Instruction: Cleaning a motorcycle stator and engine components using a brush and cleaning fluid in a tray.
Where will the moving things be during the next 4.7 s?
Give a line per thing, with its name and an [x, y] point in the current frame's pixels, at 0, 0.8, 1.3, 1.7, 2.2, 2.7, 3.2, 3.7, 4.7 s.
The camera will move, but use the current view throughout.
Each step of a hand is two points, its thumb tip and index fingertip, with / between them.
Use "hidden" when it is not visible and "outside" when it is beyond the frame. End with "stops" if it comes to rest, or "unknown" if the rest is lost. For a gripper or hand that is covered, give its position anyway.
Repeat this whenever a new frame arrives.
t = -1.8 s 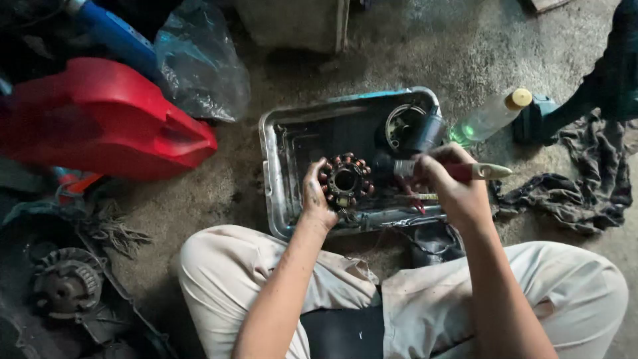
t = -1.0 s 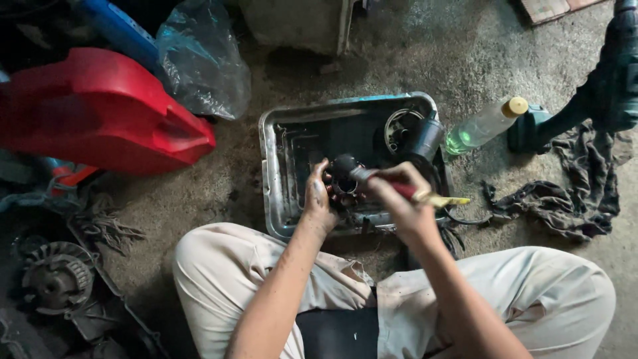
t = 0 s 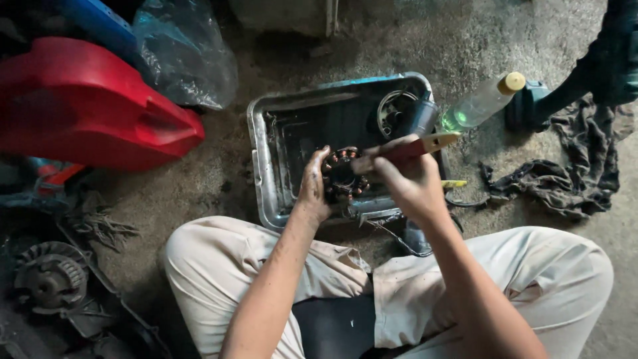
stator with copper coils: [344, 175] [346, 174] [342, 172] [344, 174] [344, 177] [346, 178] [348, 181] [350, 181] [340, 188]
red paintbrush with cream tip: [399, 154] [432, 151] [411, 156] [394, 169] [387, 169] [397, 167] [407, 162] [420, 163] [403, 163]
left hand: [325, 147]/[349, 153] [321, 145]/[355, 149] [319, 145]/[349, 150] [321, 148]/[348, 153] [323, 150]/[348, 153] [325, 150]/[352, 155] [327, 149]/[355, 154] [333, 159]/[366, 155] [308, 150]/[342, 162]
right hand: [379, 160]/[383, 151] [411, 156]/[416, 147] [393, 161]/[395, 148] [374, 173]/[373, 169] [369, 182]/[371, 176] [377, 170]/[385, 165] [388, 165]/[390, 156] [403, 166]/[401, 163] [395, 161]/[395, 156]

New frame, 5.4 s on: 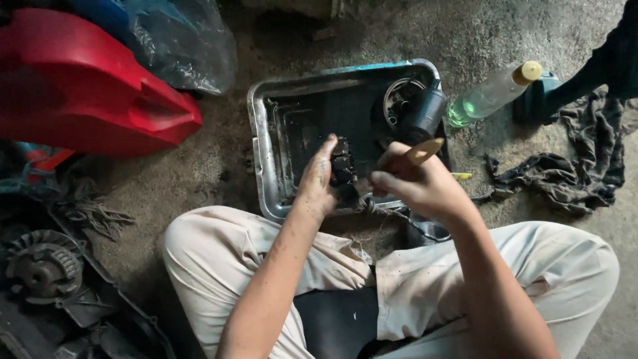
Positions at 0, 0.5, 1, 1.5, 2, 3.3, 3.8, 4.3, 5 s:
stator with copper coils: [342, 168] [334, 170] [344, 160] [358, 172] [352, 172] [359, 175] [350, 180] [345, 175] [351, 178]
red paintbrush with cream tip: [393, 171] [392, 188] [458, 154] [436, 168] [439, 166] [443, 155] [430, 162] [457, 148] [433, 160]
left hand: [332, 136]/[344, 148] [316, 139]/[333, 142] [318, 126]/[352, 124] [339, 161]/[368, 139] [335, 150]/[361, 146] [365, 189]/[359, 136] [337, 160]/[357, 161] [331, 147]/[353, 158] [338, 169]/[354, 134]
right hand: [375, 178]/[379, 177] [374, 192]/[383, 188] [445, 146]/[446, 141] [420, 157]/[425, 164] [422, 152]/[424, 160] [430, 145]/[434, 150] [413, 153]/[417, 157] [441, 136]/[442, 139] [419, 150]/[420, 156]

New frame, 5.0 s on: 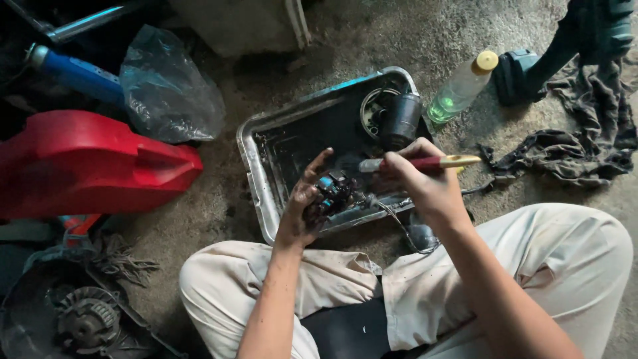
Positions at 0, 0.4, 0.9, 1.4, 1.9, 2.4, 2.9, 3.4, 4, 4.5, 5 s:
stator with copper coils: [332, 195] [315, 191] [323, 188] [323, 188] [327, 193] [330, 194] [336, 199] [333, 195] [318, 194] [330, 200] [309, 200]
red paintbrush with cream tip: [409, 164] [403, 173] [393, 177] [385, 187] [383, 193] [373, 202] [376, 199] [392, 182] [385, 191] [351, 190] [351, 190]
yellow and white toothbrush: [417, 178] [417, 178] [417, 178] [417, 178] [417, 178] [417, 178] [417, 178] [417, 178] [419, 175] [420, 173] [440, 180]
left hand: [313, 191]/[331, 151] [278, 170]/[328, 155] [292, 167]/[330, 161] [293, 170]/[328, 161] [300, 177]/[325, 170] [311, 176]/[329, 169] [323, 183]/[336, 177] [313, 176]/[335, 172] [298, 174]/[319, 168] [314, 181]/[338, 177] [283, 168]/[318, 172]
right hand: [392, 157]/[396, 162] [382, 163]/[388, 178] [375, 168]/[381, 176] [374, 183]/[380, 169] [389, 204]/[367, 181] [374, 207]/[346, 178] [369, 204]/[356, 177] [376, 183]/[381, 177] [409, 188]/[397, 188] [422, 178]/[413, 165] [448, 189]/[454, 185]

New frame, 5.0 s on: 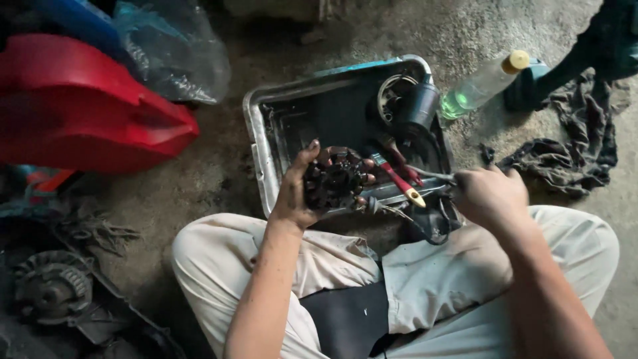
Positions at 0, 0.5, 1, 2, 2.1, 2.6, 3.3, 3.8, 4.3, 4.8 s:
stator with copper coils: [335, 179] [334, 169] [335, 173] [330, 174] [341, 178] [333, 176] [350, 188] [351, 193] stops
yellow and white toothbrush: [451, 178] [372, 180] [373, 182] [382, 188] [376, 179] [383, 184] [369, 190] [399, 181] [401, 173] [386, 179]
left hand: [312, 142]/[348, 152] [308, 138]/[323, 150] [315, 141]/[341, 151] [310, 142]/[327, 154] [322, 145]/[337, 158] [315, 142]/[333, 154] [337, 147]/[362, 170] [339, 148]/[362, 176] [342, 149]/[370, 169] [341, 148]/[372, 183]
right hand: [457, 189]/[462, 186] [394, 192]/[384, 166] [401, 197]/[386, 172] [409, 199]/[391, 176] [398, 186]/[384, 163] [409, 192]/[389, 168] [396, 193]/[374, 175] [417, 178]/[404, 167] [420, 164]/[416, 154] [407, 164]/[405, 156]

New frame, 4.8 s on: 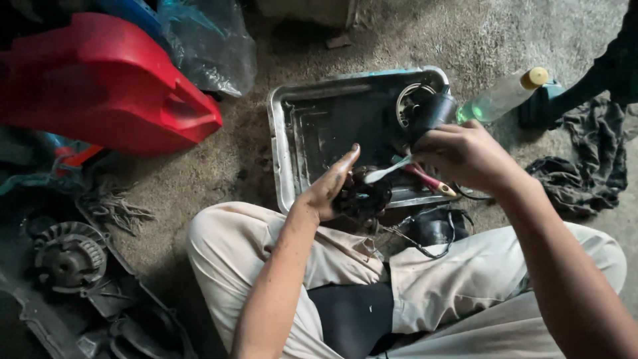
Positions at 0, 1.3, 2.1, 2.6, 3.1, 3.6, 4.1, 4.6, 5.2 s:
stator with copper coils: [364, 192] [359, 179] [357, 186] [345, 185] [344, 186] [344, 186] [344, 186] [338, 178] [337, 172]
red paintbrush with cream tip: [421, 175] [421, 175] [421, 175] [421, 175] [421, 175] [421, 175] [421, 175] [421, 175] [406, 172]
yellow and white toothbrush: [409, 160] [451, 186] [433, 176] [416, 186] [414, 182] [435, 185] [423, 192] [410, 188] [410, 188]
left hand: [356, 145]/[383, 181] [339, 144]/[375, 155] [335, 156]/[349, 168] [328, 153]/[340, 165] [328, 153]/[346, 163] [329, 152]/[354, 165] [332, 152]/[345, 163] [323, 145]/[348, 157] [320, 143]/[343, 151]
right hand: [420, 161]/[418, 154] [415, 191]/[416, 180] [398, 188]/[400, 179] [406, 194]/[406, 184] [401, 192]/[402, 182] [423, 195]/[425, 190] [403, 198]/[404, 180] [420, 189]/[423, 177] [408, 182]/[418, 176]

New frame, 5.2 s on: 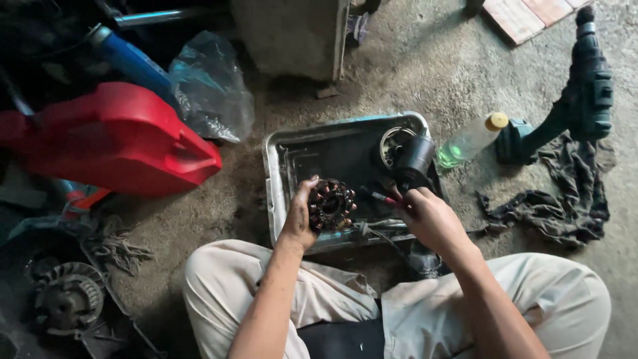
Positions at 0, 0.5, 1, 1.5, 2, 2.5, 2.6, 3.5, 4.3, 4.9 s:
stator with copper coils: [330, 204] [333, 207] [334, 205] [335, 206] [334, 208] [341, 210] [341, 209] [346, 215] [349, 210] [345, 210]
red paintbrush with cream tip: [393, 202] [400, 199] [407, 188] [404, 190] [395, 188] [411, 189] [411, 193] [397, 201] [411, 193] [408, 200]
left hand: [314, 178]/[335, 185] [316, 179]/[340, 187] [318, 177]/[345, 187] [320, 176]/[345, 186] [321, 179]/[341, 190] [324, 182]/[344, 190] [324, 180]/[345, 190] [337, 189]/[347, 190] [334, 184]/[348, 185] [327, 183]/[343, 185]
right hand: [397, 212]/[406, 206] [421, 194]/[410, 183] [421, 202]/[412, 179] [425, 185]/[411, 179] [400, 197]/[399, 187] [402, 193]/[398, 184] [402, 199]/[401, 190] [385, 204]/[387, 199] [403, 195]/[401, 190] [391, 203]/[392, 199]

